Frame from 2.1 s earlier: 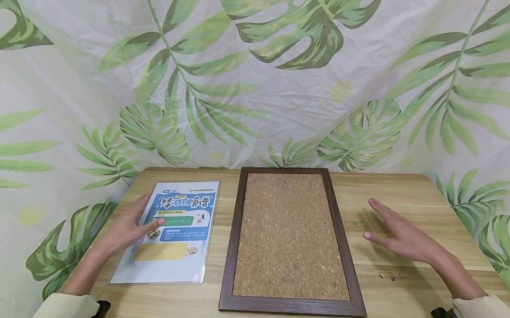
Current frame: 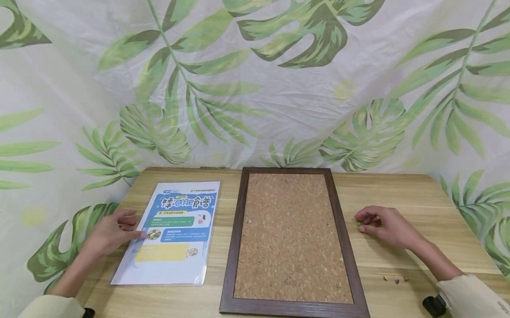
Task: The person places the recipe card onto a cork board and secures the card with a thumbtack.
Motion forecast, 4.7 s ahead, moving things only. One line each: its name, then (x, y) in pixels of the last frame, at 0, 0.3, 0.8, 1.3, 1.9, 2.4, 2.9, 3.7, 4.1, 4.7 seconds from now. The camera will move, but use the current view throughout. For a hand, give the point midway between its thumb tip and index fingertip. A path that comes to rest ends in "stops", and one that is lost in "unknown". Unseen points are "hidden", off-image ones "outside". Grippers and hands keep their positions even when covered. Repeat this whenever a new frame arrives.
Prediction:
laminated recipe card: (173, 231) (173, 230) (173, 229) (171, 227) (165, 223) (182, 219) (213, 219) (254, 223) (268, 226) (284, 232)
left hand: (133, 222) (135, 223) (133, 220) (128, 215) (124, 210) (136, 206) (168, 205) (208, 204) (222, 207) (235, 219)
right hand: (346, 224) (346, 224) (345, 224) (345, 224) (349, 227) (345, 226) (341, 225) (331, 224) (325, 221) (315, 220)

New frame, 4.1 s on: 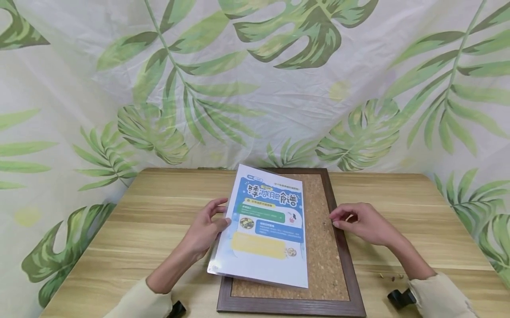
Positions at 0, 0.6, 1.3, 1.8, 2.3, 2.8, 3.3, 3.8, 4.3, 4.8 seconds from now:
laminated recipe card: (265, 225) (281, 231) (288, 232) stops
left hand: (219, 207) (232, 218) (241, 221) stops
right hand: (322, 220) (312, 219) (290, 210) (271, 205) (261, 198) (256, 193) (250, 189) (246, 183) stops

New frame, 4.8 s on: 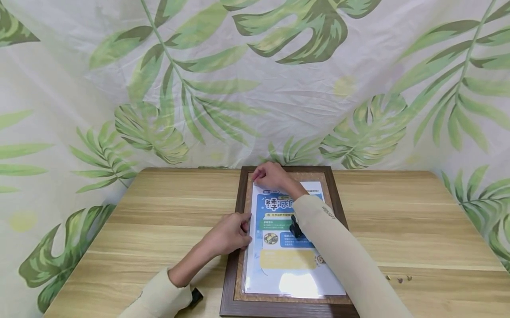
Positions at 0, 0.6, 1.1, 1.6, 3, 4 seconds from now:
right hand: (245, 180) (247, 179) (249, 180) (269, 185) (323, 209) (347, 240)

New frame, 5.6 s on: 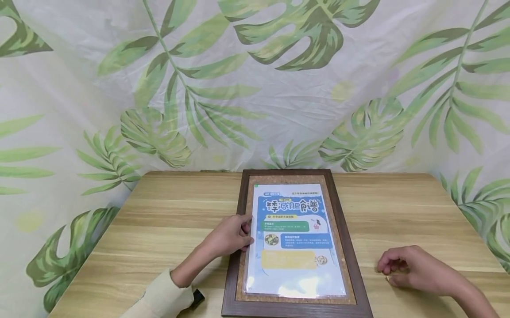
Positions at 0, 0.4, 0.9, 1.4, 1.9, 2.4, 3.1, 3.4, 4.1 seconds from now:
yellow thumbtack: (387, 278) (384, 277) (374, 266) (366, 256) (352, 244) (341, 232) (330, 218) (326, 211) (322, 199)
right hand: (372, 275) (369, 276) (361, 265) (352, 254) (341, 243) (329, 231) (318, 218) (315, 212) (311, 200)

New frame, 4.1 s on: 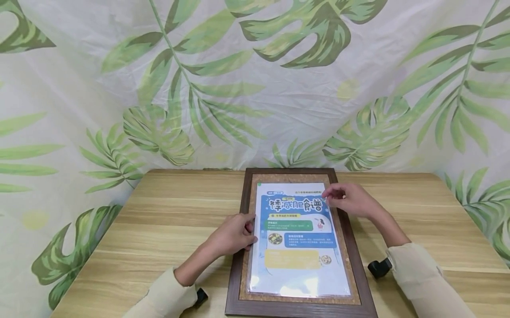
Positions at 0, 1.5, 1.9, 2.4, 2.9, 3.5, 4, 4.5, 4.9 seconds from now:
yellow thumbtack: (326, 199) hidden hidden hidden hidden hidden hidden (322, 183) (322, 183)
right hand: (315, 199) (310, 183) (309, 181) (310, 181) (311, 180) (311, 180) (314, 183) (322, 189) (332, 197)

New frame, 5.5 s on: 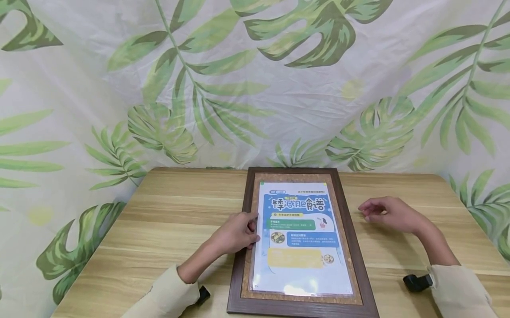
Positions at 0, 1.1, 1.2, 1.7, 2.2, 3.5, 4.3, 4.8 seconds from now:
purple thumbtack: (407, 283) (407, 283) (407, 283) (407, 283) (407, 283) (402, 278) (379, 267) (363, 264)
right hand: (351, 214) (368, 240) (369, 242) (372, 252) (378, 260) (388, 278) (364, 265) (349, 264)

